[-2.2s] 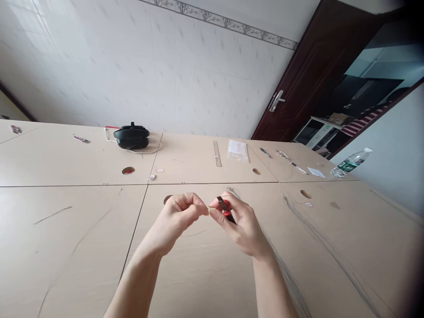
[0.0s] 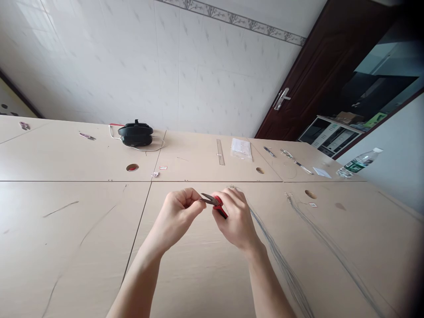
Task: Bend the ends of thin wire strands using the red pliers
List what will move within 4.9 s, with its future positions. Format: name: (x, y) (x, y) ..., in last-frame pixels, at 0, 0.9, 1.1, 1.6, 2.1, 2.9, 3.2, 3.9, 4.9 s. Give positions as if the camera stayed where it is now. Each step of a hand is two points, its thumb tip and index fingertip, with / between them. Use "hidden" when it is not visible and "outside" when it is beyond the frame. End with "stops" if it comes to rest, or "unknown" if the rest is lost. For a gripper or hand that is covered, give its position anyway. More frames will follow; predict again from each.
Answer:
red-handled pliers: (217, 203) (217, 205) (218, 206) (221, 203) (222, 201) (221, 202) (221, 201) (221, 200) (229, 200)
thin wire strand: (202, 199) (201, 199) (202, 198) (206, 197) (207, 195) (206, 193) (206, 192) (207, 191) (210, 195)
left hand: (202, 204)/(200, 212) (201, 206)/(194, 215) (201, 203)/(198, 214) (203, 205)/(210, 210) (201, 205)/(212, 206) (198, 204)/(205, 211) (197, 204)/(204, 210) (205, 195)/(207, 202) (204, 192)/(202, 202)
right hand: (220, 205)/(211, 204) (219, 208)/(213, 210) (220, 210)/(217, 214) (222, 207)/(216, 209) (224, 206)/(219, 208) (223, 206)/(217, 209) (222, 206)/(217, 209) (223, 204)/(217, 207) (219, 199)/(215, 198)

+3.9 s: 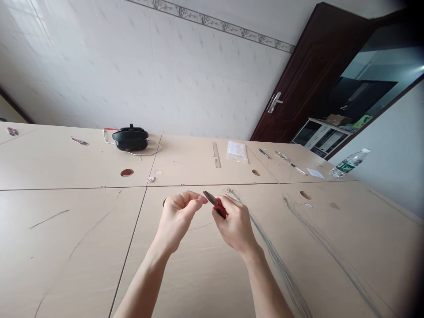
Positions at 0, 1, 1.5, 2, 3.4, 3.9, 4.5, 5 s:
thin wire strand: (203, 195) (206, 199) (209, 203) (207, 205) (207, 206) (207, 206) (202, 202) (199, 203)
left hand: (201, 199)/(203, 207) (200, 197)/(198, 207) (207, 201)/(204, 210) (204, 202)/(202, 212) (203, 203)/(201, 214) (205, 204)/(203, 216) (197, 192)/(199, 188) unknown
right hand: (219, 208)/(214, 211) (215, 203)/(211, 203) (213, 203)/(214, 209) (210, 205)/(213, 211) (210, 207)/(212, 211) (210, 206)/(213, 214) (213, 202)/(217, 212) (215, 202)/(218, 212)

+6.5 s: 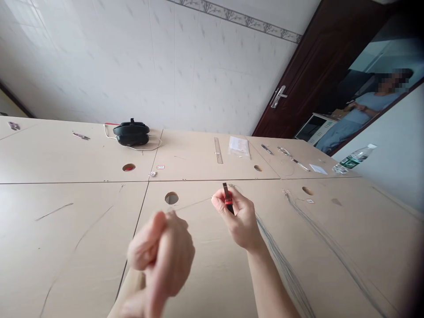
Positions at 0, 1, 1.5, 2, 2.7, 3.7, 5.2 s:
red-handled pliers: (228, 200) (226, 202) (228, 200) (227, 203) (230, 202) (226, 206) (214, 198)
thin wire strand: (197, 203) (208, 199) (211, 208) (202, 197) (212, 201) (209, 203) (197, 189)
left hand: (155, 208)/(158, 289) (208, 189)/(205, 214) (213, 216)/(200, 274) (153, 171)/(182, 161) (207, 197)/(209, 210) (206, 200)/(202, 208) (197, 188)/(192, 196)
right hand: (215, 198)/(219, 208) (213, 200)/(217, 209) (215, 197)/(217, 208) (215, 199)/(217, 208) (217, 198)/(220, 208) (213, 203)/(217, 210) (216, 203)/(209, 200)

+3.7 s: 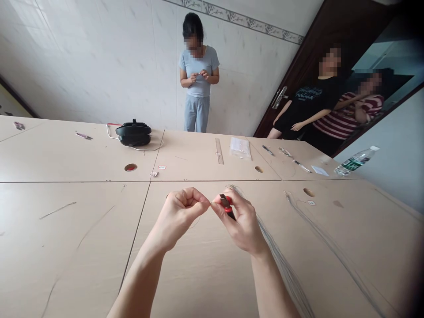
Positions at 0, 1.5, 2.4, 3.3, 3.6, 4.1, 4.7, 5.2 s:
red-handled pliers: (227, 207) (215, 199) (217, 199) stops
thin wire strand: (210, 203) (198, 189) (205, 189) stops
left hand: (207, 200)/(204, 209) (198, 188)/(194, 196) (206, 194)/(203, 200) (205, 199)/(212, 200) (203, 198)/(210, 200) (198, 203)/(204, 208) stops
right hand: (214, 204)/(219, 211) (217, 204)/(210, 201) (217, 201)/(214, 207) (217, 201)/(217, 209) stops

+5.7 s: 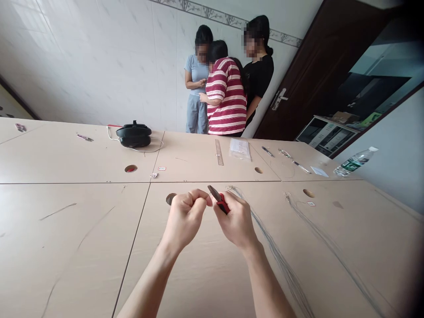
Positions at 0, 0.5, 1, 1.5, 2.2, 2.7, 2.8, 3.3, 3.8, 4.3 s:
red-handled pliers: (220, 200) (220, 200) (218, 201) (227, 200) (224, 200) (224, 199) (226, 199) (230, 201) stops
thin wire strand: (208, 191) (206, 191) (205, 192) (211, 201) stops
left hand: (202, 204)/(209, 209) (207, 193)/(206, 203) (203, 193)/(201, 201) (209, 201)/(207, 210) (208, 201)/(207, 211) (208, 201)/(207, 211) (208, 201)/(207, 210) (209, 201)/(210, 203) stops

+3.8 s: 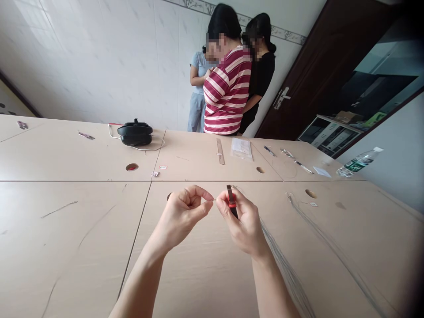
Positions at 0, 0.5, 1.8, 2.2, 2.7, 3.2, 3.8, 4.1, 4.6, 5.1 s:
red-handled pliers: (232, 201) (231, 201) (230, 202) (228, 202) (227, 203) (226, 204) (226, 204) (227, 202) (240, 190) (232, 196)
thin wire strand: (215, 200) (214, 200) (213, 200) (212, 200) (210, 199) (210, 199) (210, 199) (205, 197) (215, 187) (203, 209)
left hand: (210, 200)/(209, 204) (211, 199)/(209, 204) (209, 199)/(207, 206) (208, 198)/(207, 206) (208, 198)/(206, 205) (206, 198)/(205, 207) (208, 196)/(205, 208) (192, 184)/(194, 184) unknown
right hand: (219, 200)/(222, 210) (219, 200)/(222, 210) (218, 201)/(221, 210) (217, 200)/(220, 210) (214, 202)/(214, 204) (215, 201)/(216, 205) (215, 201)/(216, 208) (218, 199)/(219, 206) (231, 188)/(232, 194) (223, 195)/(225, 200)

